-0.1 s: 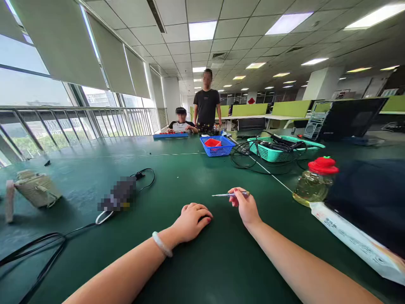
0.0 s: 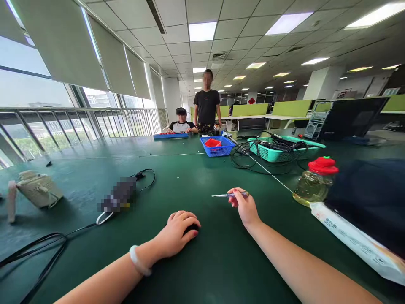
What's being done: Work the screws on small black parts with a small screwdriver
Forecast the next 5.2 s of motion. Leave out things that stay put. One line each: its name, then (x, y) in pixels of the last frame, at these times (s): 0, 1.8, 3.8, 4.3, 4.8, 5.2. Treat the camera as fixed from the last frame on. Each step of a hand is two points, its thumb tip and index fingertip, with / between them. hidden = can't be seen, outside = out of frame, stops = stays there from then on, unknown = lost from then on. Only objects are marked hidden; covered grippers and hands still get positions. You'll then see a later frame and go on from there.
small black block housing: (192, 227) hidden (93, 239) (93, 239) (93, 239) (96, 233)

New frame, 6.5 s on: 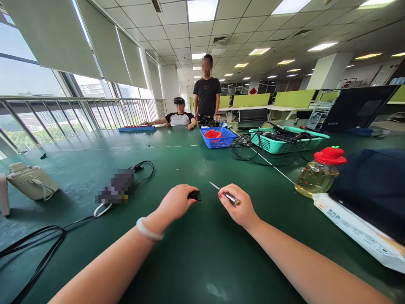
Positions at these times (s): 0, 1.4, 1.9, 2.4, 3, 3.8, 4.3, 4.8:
small silver screwdriver: (225, 194) (218, 212) stops
small black block housing: (194, 196) (204, 194) stops
left hand: (194, 201)/(199, 193) (206, 200)/(208, 190) stops
right hand: (221, 194)/(219, 198) (212, 209)/(213, 215) stops

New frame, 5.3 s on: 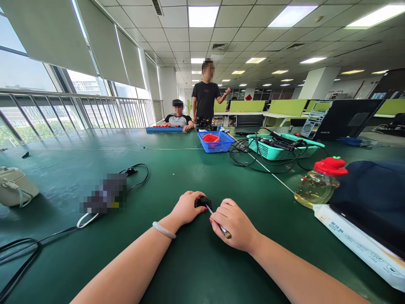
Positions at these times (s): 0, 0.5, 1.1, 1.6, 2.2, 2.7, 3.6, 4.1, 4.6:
small silver screwdriver: (218, 222) (219, 221) (217, 223) (215, 224) (215, 223) (220, 217) (221, 217) (222, 214) (228, 202)
right hand: (213, 217)/(214, 226) (214, 217)/(215, 226) (210, 218)/(214, 226) (209, 221)/(212, 228) (210, 220)/(214, 227) (214, 214)/(215, 221) (216, 217)/(218, 222) (218, 211)/(219, 218) (223, 196)/(225, 206)

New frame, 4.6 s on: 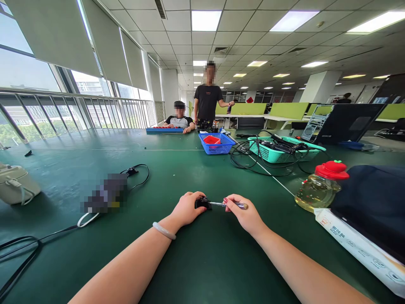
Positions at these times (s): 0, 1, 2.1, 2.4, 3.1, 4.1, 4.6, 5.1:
small silver screwdriver: (228, 204) (225, 201) (227, 199) (228, 199) (226, 199) (226, 204) (231, 199) (218, 206)
right hand: (223, 198)/(226, 208) (232, 193)/(227, 197) (228, 192)/(228, 193) (229, 192)/(232, 192) (226, 197)/(230, 190) (229, 196)/(233, 192) (234, 194)/(239, 185) (220, 207)/(214, 197)

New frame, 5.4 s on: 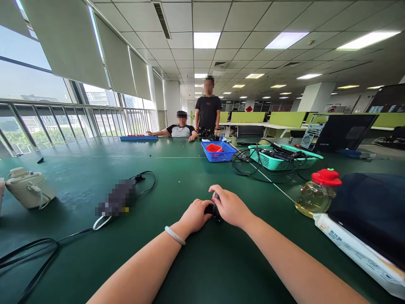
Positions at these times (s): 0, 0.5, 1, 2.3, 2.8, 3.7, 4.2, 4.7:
small silver screwdriver: (216, 201) (213, 197) (209, 198) (219, 197) (219, 198) (220, 193) (220, 195) (217, 193)
right hand: (216, 199)/(208, 194) (213, 193)/(207, 192) (207, 200)/(206, 202) (227, 195)/(218, 197) (225, 198)/(217, 199) (222, 186)/(220, 189) (223, 188)/(219, 190) (219, 186)/(213, 184)

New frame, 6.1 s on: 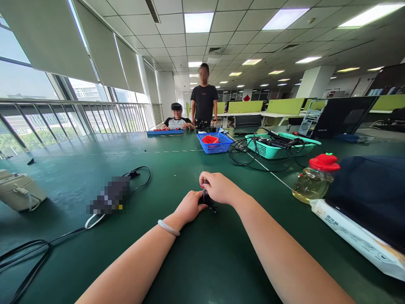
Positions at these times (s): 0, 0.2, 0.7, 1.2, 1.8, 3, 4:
small silver screwdriver: (204, 191) (203, 189) (208, 188) (209, 190) (220, 192) (219, 188) (227, 191)
small black block housing: (206, 199) (205, 200) (205, 200) (206, 195) (205, 199) (205, 212) (80, 239)
tiny black insert with metal contacts: (213, 209) (213, 209) (213, 209) (213, 209) (213, 209) (211, 214) (87, 241)
left hand: (205, 206)/(204, 202) (205, 206)/(204, 201) (205, 206)/(206, 195) (204, 198)/(208, 190) (196, 196)/(201, 196) (212, 217)/(212, 212) (81, 232)/(84, 226)
right hand: (205, 186)/(202, 188) (202, 188)/(202, 191) (208, 183)/(206, 186) (207, 183)/(207, 184) (216, 184)/(214, 184) (215, 186)/(212, 185) (221, 191)/(223, 197)

